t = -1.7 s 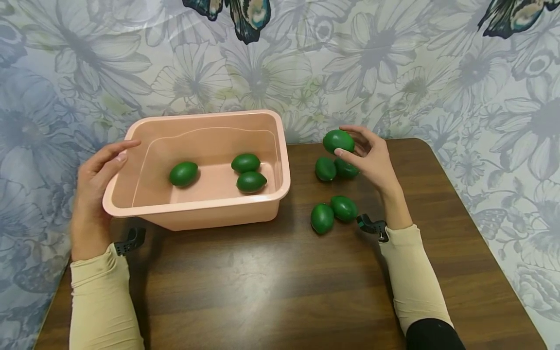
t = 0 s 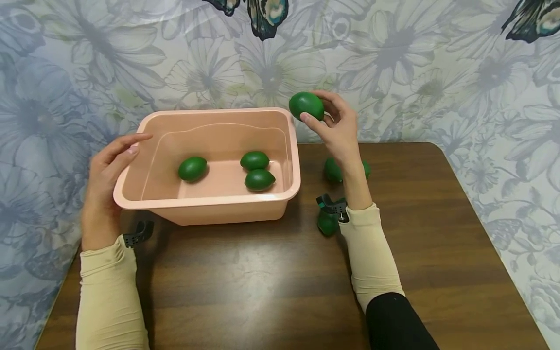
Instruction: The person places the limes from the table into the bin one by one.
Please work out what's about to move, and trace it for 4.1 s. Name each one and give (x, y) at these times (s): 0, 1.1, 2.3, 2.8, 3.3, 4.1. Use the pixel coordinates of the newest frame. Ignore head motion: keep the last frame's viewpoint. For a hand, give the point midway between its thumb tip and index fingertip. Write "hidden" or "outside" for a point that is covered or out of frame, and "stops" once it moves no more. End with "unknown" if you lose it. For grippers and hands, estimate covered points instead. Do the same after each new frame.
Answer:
green lime: (306, 106) (272, 125) (273, 172) stops
right hand: (300, 105) (273, 112) (309, 115) (337, 125) (365, 149) (364, 171)

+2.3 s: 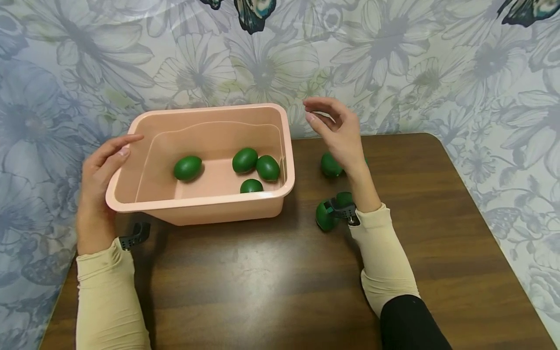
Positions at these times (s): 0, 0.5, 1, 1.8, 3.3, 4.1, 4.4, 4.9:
green lime: (345, 201) (345, 201) (345, 201) (345, 201) (348, 202) (354, 185) (356, 167) (349, 144)
right hand: (301, 110) (330, 119) (359, 143) (360, 165) (336, 199) (343, 180) (344, 164) (339, 139)

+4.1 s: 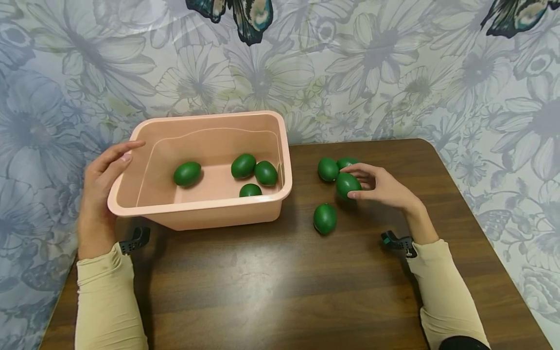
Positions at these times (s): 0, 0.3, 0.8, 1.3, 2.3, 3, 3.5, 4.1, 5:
green lime: (348, 187) (349, 169) (341, 147) (321, 129) (277, 113) (244, 172) stops
right hand: (339, 183) (340, 168) (334, 144) (314, 126) (271, 110) (269, 115) (272, 117) (288, 123) (339, 151)

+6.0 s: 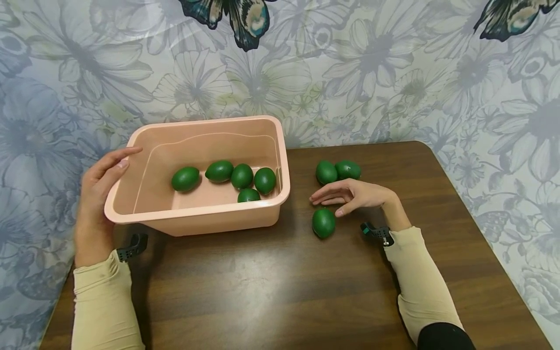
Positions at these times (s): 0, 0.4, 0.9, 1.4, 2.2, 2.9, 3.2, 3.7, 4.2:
green lime: (324, 223) (322, 223) (318, 222) (317, 202) (331, 156) (330, 136) (318, 126) (291, 117) (274, 116)
right hand: (318, 205) (314, 220) (311, 219) (311, 198) (327, 153) (326, 134) (315, 125) (287, 116) (269, 116)

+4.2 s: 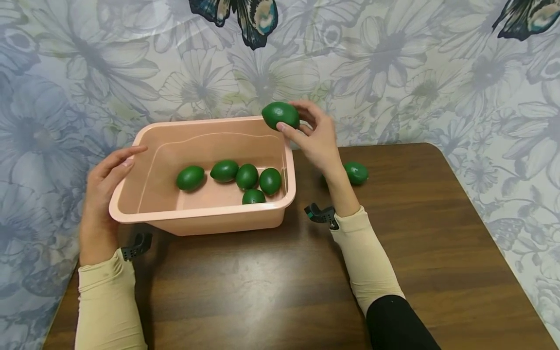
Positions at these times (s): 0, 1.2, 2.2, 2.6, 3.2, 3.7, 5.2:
green lime: (281, 116) (258, 164) stops
green lime: (356, 173) (356, 173) (356, 173) (356, 173) (356, 173) (357, 175) (367, 145)
right hand: (277, 116) (280, 120) (328, 124) (372, 121) (364, 150) (344, 172) (360, 141)

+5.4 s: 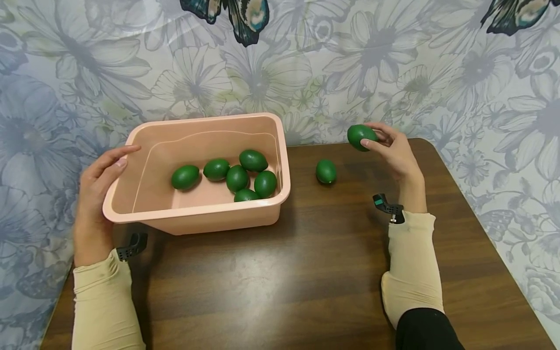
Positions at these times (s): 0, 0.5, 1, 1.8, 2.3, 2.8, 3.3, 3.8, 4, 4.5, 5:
green lime: (361, 137) (354, 132) (341, 119) (302, 109) (258, 115) (243, 171) stops
right hand: (355, 134) (348, 128) (336, 117) (298, 108) (255, 115) (263, 115) (280, 115) (299, 121) (316, 119) (323, 128) (343, 141)

